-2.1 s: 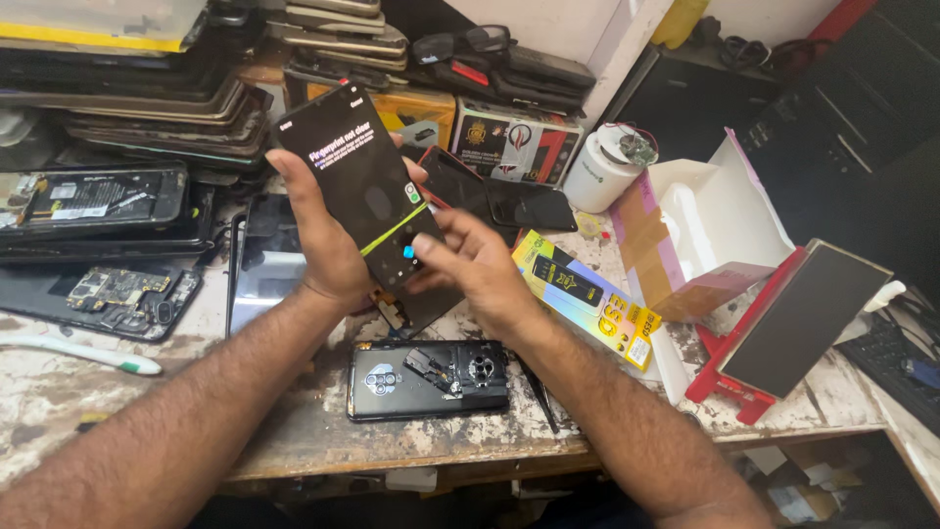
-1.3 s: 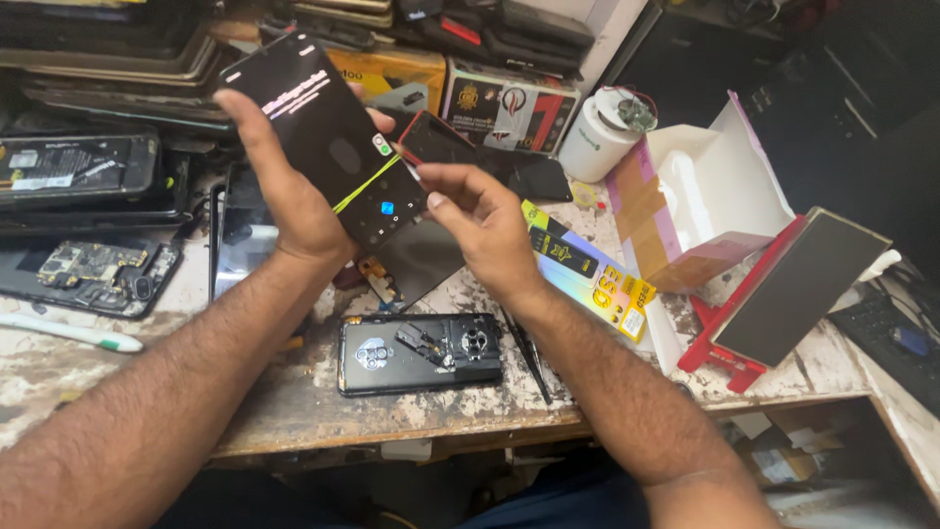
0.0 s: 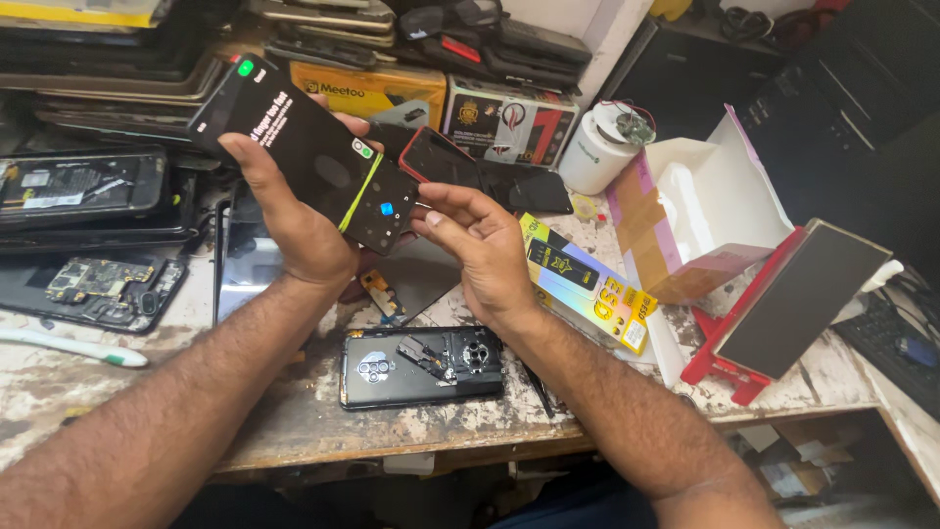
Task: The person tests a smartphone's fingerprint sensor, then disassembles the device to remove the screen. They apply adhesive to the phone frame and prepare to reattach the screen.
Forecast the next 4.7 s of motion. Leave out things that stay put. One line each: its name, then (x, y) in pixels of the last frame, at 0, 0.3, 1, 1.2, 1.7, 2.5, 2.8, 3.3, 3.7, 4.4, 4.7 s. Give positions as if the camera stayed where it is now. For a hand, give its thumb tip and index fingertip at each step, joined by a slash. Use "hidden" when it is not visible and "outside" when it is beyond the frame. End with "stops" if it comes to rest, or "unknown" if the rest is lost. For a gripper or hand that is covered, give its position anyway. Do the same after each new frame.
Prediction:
black smartphone with open back: (305, 154) (306, 151) (306, 156) (305, 154) (306, 157) (319, 162) (322, 160) (337, 167) (346, 173) (396, 198) (361, 169)
yellow-green rubber band: (361, 193) (361, 193) (361, 195) (360, 193) (363, 196) (373, 203) (375, 202) (374, 205) (378, 212) (417, 237) (394, 202)
left hand: (213, 139)/(317, 102) (215, 140)/(320, 108) (216, 145)/(317, 108) (215, 141)/(318, 109) (217, 143)/(321, 115) (255, 157)/(336, 123) (261, 159)/(340, 123) (261, 114)/(360, 122) (280, 105)/(380, 129) (412, 208)/(431, 162) (382, 172)/(399, 121)
right hand: (435, 217)/(427, 189) (434, 218)/(426, 188) (435, 220)/(427, 192) (433, 219)/(424, 189) (433, 220)/(425, 194) (428, 222)/(428, 193) (432, 218)/(430, 198) (437, 226)/(424, 214) (439, 236)/(430, 227) (452, 200)/(455, 188) (461, 191)/(450, 182)

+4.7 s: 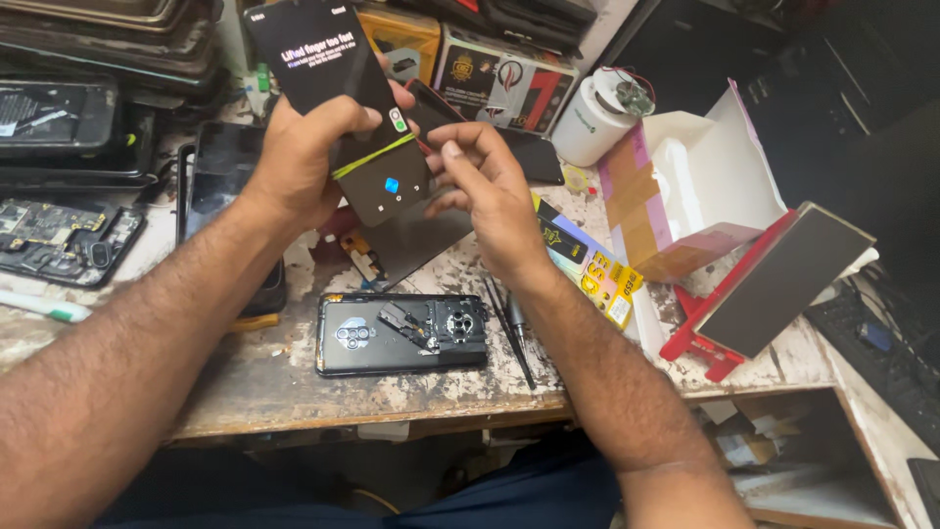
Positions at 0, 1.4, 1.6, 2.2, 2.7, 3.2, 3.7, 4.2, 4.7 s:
black smartphone with open back: (339, 113) (337, 114) (337, 116) (343, 125) (337, 123) (341, 123) (344, 129) (411, 190) (407, 189)
yellow-green rubber band: (374, 154) (356, 159) (357, 159) (356, 165) (351, 166) (354, 168) (356, 174) (397, 239) (397, 237)
left hand: (363, 118)/(383, 62) (344, 76)/(383, 79) (344, 74)/(384, 79) (299, 29)/(384, 81) (280, 21)/(379, 88) (294, 25)/(384, 91) (291, 33)/(394, 88) (391, 126)/(455, 174) (391, 127)/(451, 176)
right hand: (449, 146)/(436, 137) (420, 209)/(410, 192) (419, 208)/(416, 195) (416, 198)/(410, 175) (412, 220)/(402, 193) (412, 224)/(401, 202) (410, 223)/(405, 207) (476, 126)/(478, 112) (458, 145)/(468, 135)

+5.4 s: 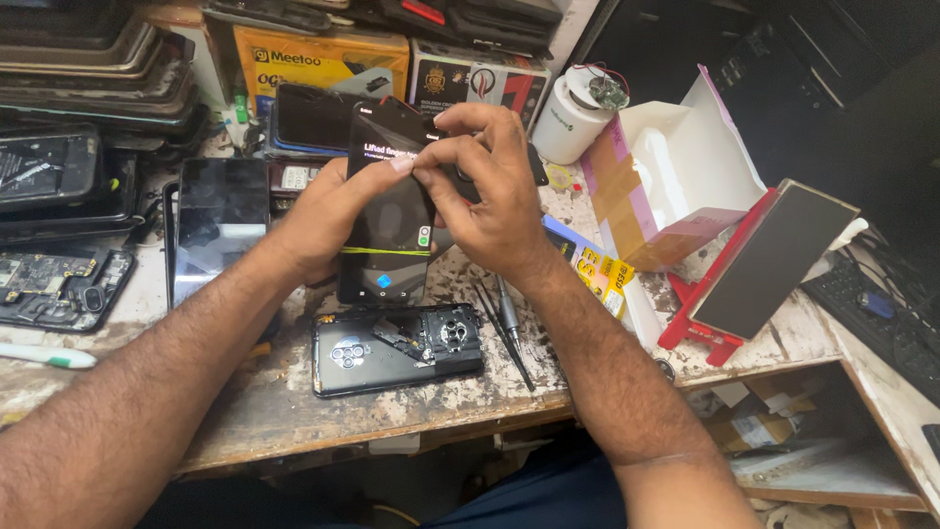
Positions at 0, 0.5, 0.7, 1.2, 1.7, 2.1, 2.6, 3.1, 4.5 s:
black smartphone with open back: (389, 203) (387, 205) (379, 188) (329, 151) (330, 143) (324, 145) (325, 145) (322, 144) (320, 138)
yellow-green rubber band: (386, 251) (385, 253) (383, 235) (357, 194) (362, 195) (356, 192) (360, 192) stops
left hand: (401, 164)/(429, 180) (395, 155)/(414, 170) (378, 136)/(388, 148) (307, 88)/(355, 102) (312, 84)/(356, 99) (306, 84)/(345, 91) (304, 85)/(345, 91) (297, 84)/(337, 93) (301, 81)/(335, 87)
right hand: (427, 176)/(430, 165) (423, 177)/(418, 161) (433, 162)/(435, 139) (369, 221)/(368, 202) (375, 218)/(376, 205) (374, 221)/(365, 198) (375, 220)/(372, 201) (377, 217)/(367, 199) (375, 206)/(366, 195)

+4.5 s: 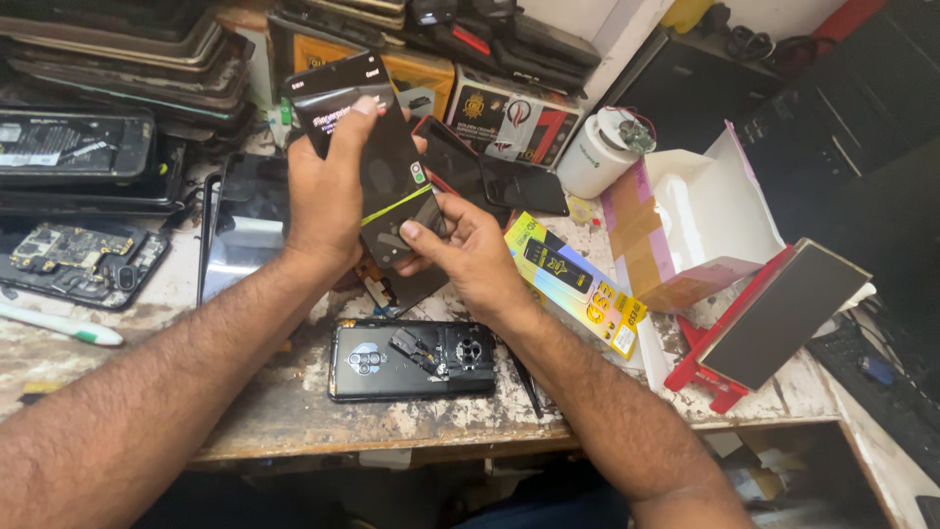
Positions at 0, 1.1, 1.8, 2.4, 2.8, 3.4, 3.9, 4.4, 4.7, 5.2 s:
black smartphone with open back: (367, 157) (401, 214) (429, 249) (427, 245) (424, 240) (418, 235) (369, 164) (378, 162) (378, 163) (334, 136)
yellow-green rubber band: (397, 204) (404, 255) (415, 291) (416, 283) (414, 281) (410, 276) (382, 211) (399, 214) (397, 212) (360, 181)
left hand: (362, 105)/(390, 112) (328, 120)/(415, 140) (394, 164)/(445, 180) (390, 146)/(460, 182) (385, 145)/(456, 185) (369, 136)/(452, 167) (272, 56)/(398, 94) (282, 74)/(406, 108) (279, 73)/(403, 103) (198, 39)/(348, 71)
right hand: (407, 226)/(398, 214) (442, 192)/(448, 152) (463, 178)/(449, 175) (462, 180)/(454, 181) (491, 160)/(458, 173) (498, 153)/(453, 160) (426, 233)/(414, 222) (407, 237)/(413, 222) (406, 237)/(412, 221) (410, 241)/(401, 203)

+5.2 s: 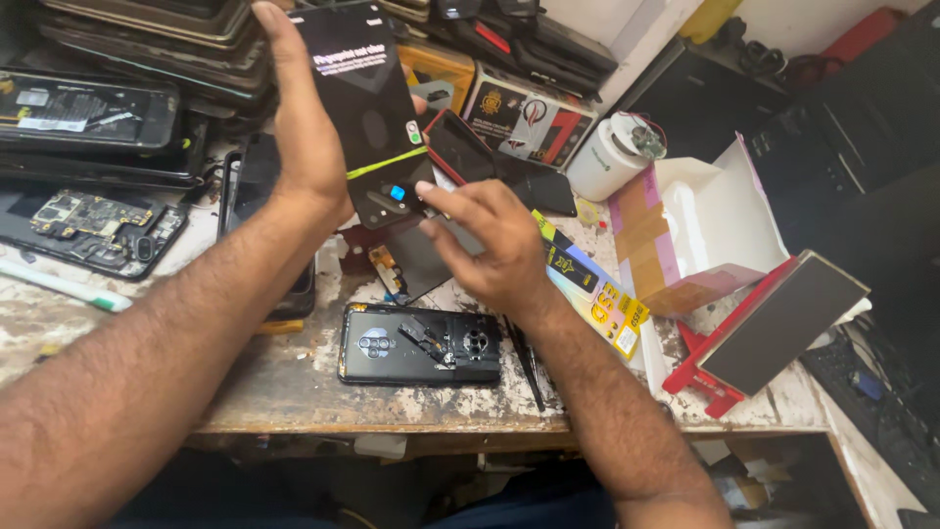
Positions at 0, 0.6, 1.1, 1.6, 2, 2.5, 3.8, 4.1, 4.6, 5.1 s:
right hand: (429, 226)/(425, 186) (414, 240)/(401, 191) (414, 240)/(401, 188) (411, 247)/(395, 187) (412, 242)/(398, 188) (417, 236)/(404, 188) (422, 229)/(426, 203) (421, 229)/(424, 201) (420, 227)/(425, 192) (419, 238)/(421, 209)

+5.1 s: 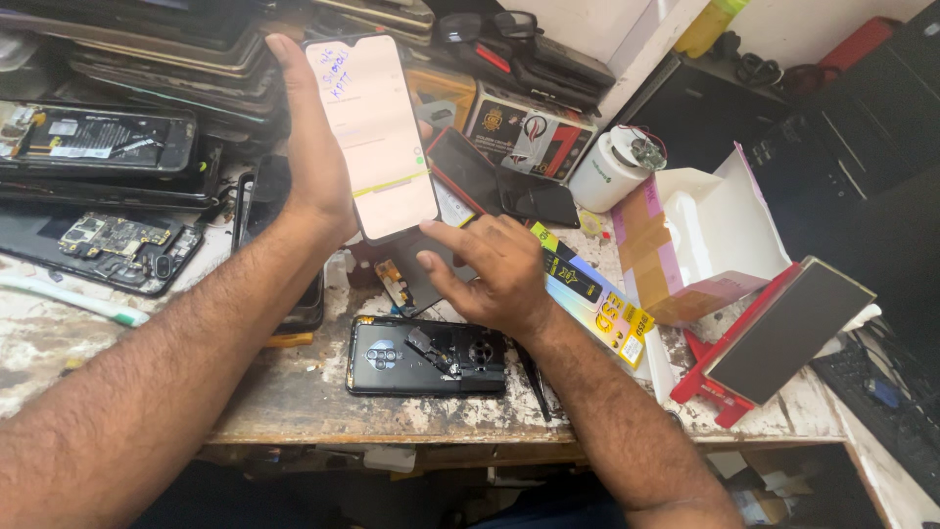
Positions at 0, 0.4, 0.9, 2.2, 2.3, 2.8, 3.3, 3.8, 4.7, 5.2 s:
black smartphone with open back: (373, 138) (379, 138) (376, 144) (418, 207) (416, 203) (424, 199) (398, 189) (411, 185) (430, 156) (454, 178)
yellow-green rubber band: (391, 184) (394, 190) (392, 191) (409, 249) (407, 246) (405, 289) (446, 264) (483, 243) (491, 244) (496, 245)
left hand: (260, 40)/(394, 76) (261, 45)/(401, 81) (266, 42)/(406, 90) (382, 102)/(445, 170) (378, 101)/(445, 173) (392, 114)/(444, 181) (320, 91)/(404, 149) (326, 62)/(442, 139) (444, 133)/(412, 114) (421, 140)/(501, 167)
right hand: (424, 254)/(425, 226) (430, 251)/(434, 232) (424, 251)/(427, 229) (431, 256)/(430, 241) (428, 255)/(433, 245) (396, 311)/(423, 299) (427, 290)/(431, 286) (471, 252)/(488, 243) (445, 214)/(444, 197) (497, 198)/(507, 191)

